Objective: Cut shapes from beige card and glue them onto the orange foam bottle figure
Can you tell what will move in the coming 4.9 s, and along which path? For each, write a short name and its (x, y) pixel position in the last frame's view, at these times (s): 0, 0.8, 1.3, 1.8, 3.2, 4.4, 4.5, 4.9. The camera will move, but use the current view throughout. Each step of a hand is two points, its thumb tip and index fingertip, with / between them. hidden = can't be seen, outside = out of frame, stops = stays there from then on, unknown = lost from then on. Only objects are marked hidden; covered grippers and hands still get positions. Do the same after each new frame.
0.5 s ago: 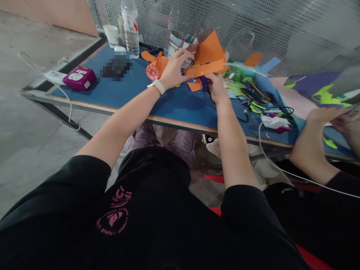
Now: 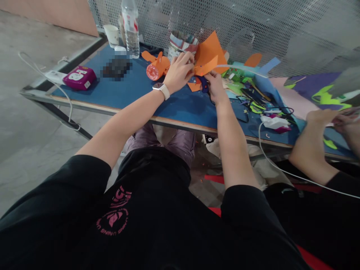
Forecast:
blue hot glue gun: (205, 81) (202, 79) (203, 80) (203, 81) (205, 70) (201, 64) stops
orange foam strip: (205, 67) (193, 72) (206, 68) (209, 66) (199, 69) hidden hidden hidden
left hand: (190, 72)/(193, 77) (192, 63)/(192, 68) (189, 74)/(191, 79) (191, 76)/(193, 82) (197, 74)/(199, 71) (195, 67)/(195, 67) (196, 67)/(195, 67) (197, 65)/(196, 67)
right hand: (201, 66)/(200, 75) (200, 68)/(203, 78) (199, 70)/(202, 77) (201, 69)/(202, 78) (191, 71)/(204, 74) (195, 69)/(200, 64) stops

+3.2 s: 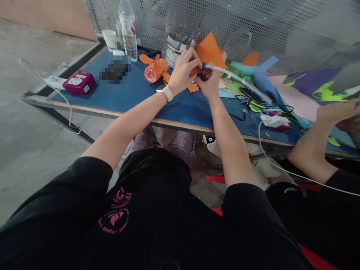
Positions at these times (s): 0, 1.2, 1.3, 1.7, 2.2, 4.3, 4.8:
blue hot glue gun: (203, 71) (199, 65) (199, 65) (199, 64) (206, 68) hidden (210, 87)
orange foam strip: (197, 70) hidden hidden hidden (192, 71) (207, 83) (210, 83)
left hand: (195, 75)/(197, 72) (193, 69)/(193, 68) (193, 68)/(192, 68) (194, 66)/(194, 69) (192, 50)/(189, 66) (198, 82)/(198, 82) (205, 86)/(213, 80)
right hand: (188, 72)/(202, 75) (193, 70)/(198, 66) (193, 70)/(198, 66) (195, 70)/(197, 68) (190, 68)/(201, 69) unknown

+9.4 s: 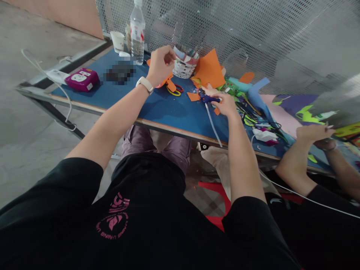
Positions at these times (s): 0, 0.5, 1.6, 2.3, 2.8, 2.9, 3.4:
orange foam bottle figure: (165, 80) (165, 80) (165, 80) (165, 80) (165, 74) (165, 74) (157, 70)
left hand: (167, 66)/(173, 62) (180, 62)/(174, 65) (180, 48)/(171, 54) (172, 29)/(160, 53) (180, 64)/(171, 56) (174, 65)/(168, 58) (159, 54)/(155, 59)
right hand: (210, 104)/(210, 101) (210, 101)/(210, 97) (171, 72)/(176, 69) (173, 78)/(173, 81) (175, 91)/(171, 89) stops

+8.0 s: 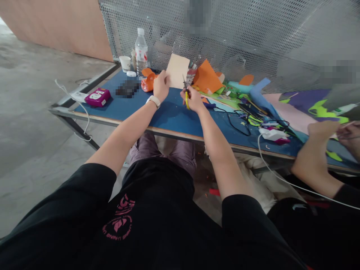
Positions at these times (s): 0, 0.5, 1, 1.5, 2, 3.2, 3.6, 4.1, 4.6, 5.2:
yellow-handled scissors: (189, 91) (180, 101) (184, 96) (185, 96) (186, 96) (204, 85) (192, 91) (190, 92) (193, 90) (204, 85)
beige card sheet: (177, 71) (166, 62) (165, 58) (172, 55) (177, 58) (165, 55) (172, 49) (178, 50) (182, 58) (188, 68)
left hand: (181, 75)/(171, 81) (175, 58)/(167, 75) (173, 57)/(170, 71) (178, 59)/(171, 75) (187, 55)/(178, 75) (174, 50)/(170, 69) (183, 55)/(176, 72) (186, 60)/(178, 75) (189, 60)/(174, 78) (184, 76)/(175, 87)

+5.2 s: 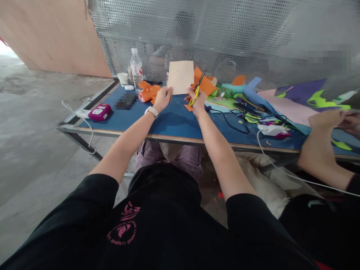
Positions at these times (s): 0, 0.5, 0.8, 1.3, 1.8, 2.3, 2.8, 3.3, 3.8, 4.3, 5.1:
yellow-handled scissors: (197, 90) (197, 90) (191, 93) (191, 94) (183, 100) (181, 101) (183, 102) (195, 93) (193, 92) (194, 92) (178, 100)
beige card sheet: (181, 77) (178, 78) (170, 82) (175, 79) (158, 70) (178, 78) (179, 79) (180, 85) (179, 85) (177, 84) (162, 70)
left hand: (177, 85)/(170, 95) (188, 86)/(178, 94) (189, 86)/(178, 100) (183, 90)/(176, 101) (167, 74)/(168, 89) (180, 77)/(175, 90) (178, 86)/(177, 95) (184, 92)/(181, 105) (181, 91)/(178, 99) (179, 95)/(176, 102) (173, 66)/(171, 88)
right hand: (185, 85)/(189, 92) (183, 86)/(189, 93) (175, 89)/(184, 95) (176, 90)/(184, 96) (169, 96)/(181, 104) (167, 96)/(178, 106) (173, 92)/(178, 106) (178, 88)/(189, 95) (179, 91)/(187, 95) (181, 92)/(189, 94) (166, 95)/(175, 105)

